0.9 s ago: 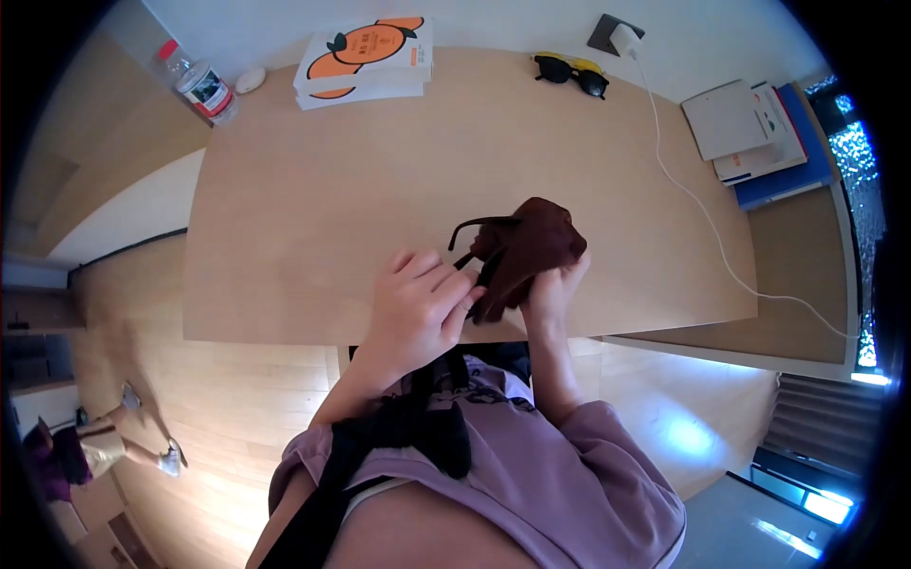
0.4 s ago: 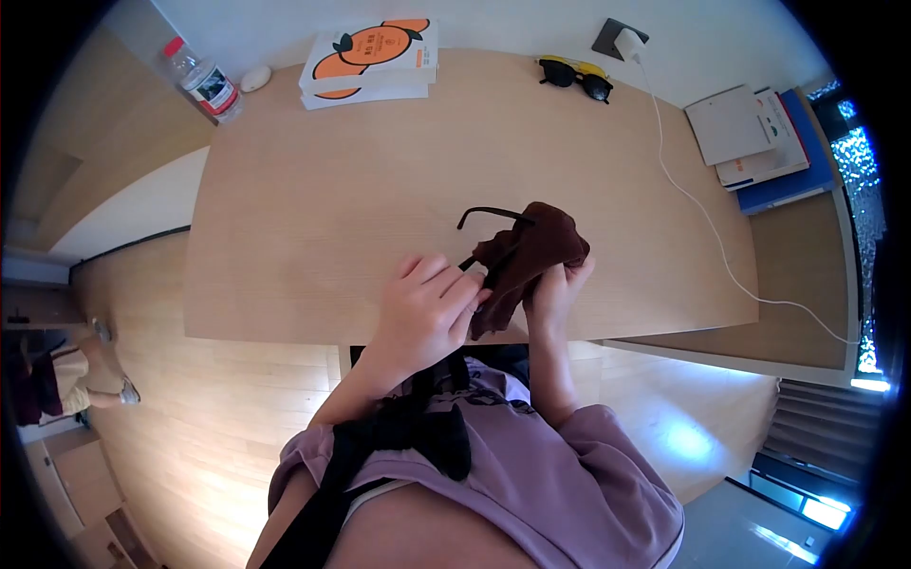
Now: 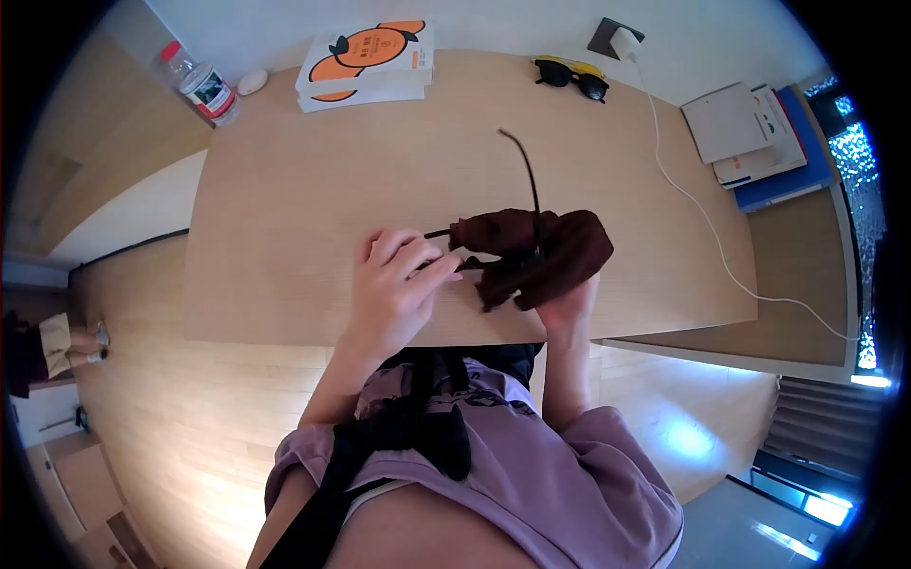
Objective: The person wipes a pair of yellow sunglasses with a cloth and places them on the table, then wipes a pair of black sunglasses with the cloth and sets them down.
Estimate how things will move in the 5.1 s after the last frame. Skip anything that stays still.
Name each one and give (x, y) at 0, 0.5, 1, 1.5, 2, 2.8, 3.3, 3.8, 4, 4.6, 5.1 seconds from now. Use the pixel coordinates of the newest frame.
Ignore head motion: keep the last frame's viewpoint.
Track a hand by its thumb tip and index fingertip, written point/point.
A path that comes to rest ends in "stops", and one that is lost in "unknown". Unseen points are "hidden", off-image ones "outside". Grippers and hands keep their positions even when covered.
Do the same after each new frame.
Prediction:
black sunglasses: (473, 262) (476, 292) (476, 309) (424, 254) (437, 260) (396, 251) (405, 260) (410, 221) (422, 220) (458, 226) (458, 218)
dark brown cloth: (549, 253) (555, 225) (556, 243) (577, 238) (476, 278) (476, 287) (554, 245) (528, 263) (503, 278) (507, 257) (501, 256)
left hand: (447, 272)/(450, 262) (446, 301)/(463, 295) (452, 319)/(463, 308) (419, 288)/(421, 277) (428, 282)/(438, 274) (387, 256)/(400, 259) (399, 271)/(409, 269) (399, 238)/(402, 230) (419, 234)/(416, 229) (475, 253)/(467, 247) (459, 247)/(459, 251)
right hand: (579, 233)/(546, 222) (586, 201)/(560, 200) (593, 215)/(565, 205) (615, 237)/(587, 215) (467, 268)/(460, 267) (469, 275)/(468, 264) (598, 229)/(565, 207) (509, 266)/(503, 248) (467, 279)/(477, 251) (514, 234)/(493, 228) (478, 247)/(497, 227)

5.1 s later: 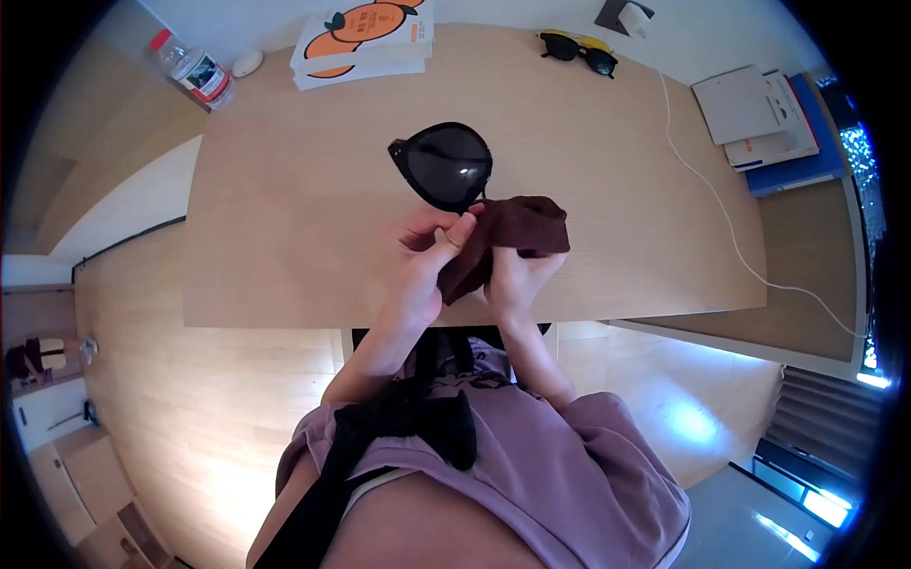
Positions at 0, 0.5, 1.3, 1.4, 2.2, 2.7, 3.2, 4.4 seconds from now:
black sunglasses: (461, 192) (455, 189) (464, 217) (440, 226) (417, 203) (413, 225) (432, 206) (479, 214)
dark brown cloth: (508, 233) (496, 246) (533, 244) (547, 244) (496, 252) (564, 194) (512, 215) (512, 215)
left hand: (463, 223)/(463, 227) (445, 204)/(454, 211) (470, 247)/(464, 241) (440, 254)/(437, 243) (404, 209)/(420, 208) (396, 229)/(411, 232) (418, 218)/(401, 218) (435, 215)/(434, 159)
right hand: (484, 223)/(503, 202) (461, 251)/(490, 208) (500, 203)/(511, 218) (500, 210)/(501, 211) (533, 215)/(496, 198) (599, 178)/(581, 156) (551, 244)/(539, 222) (547, 202)/(558, 175)

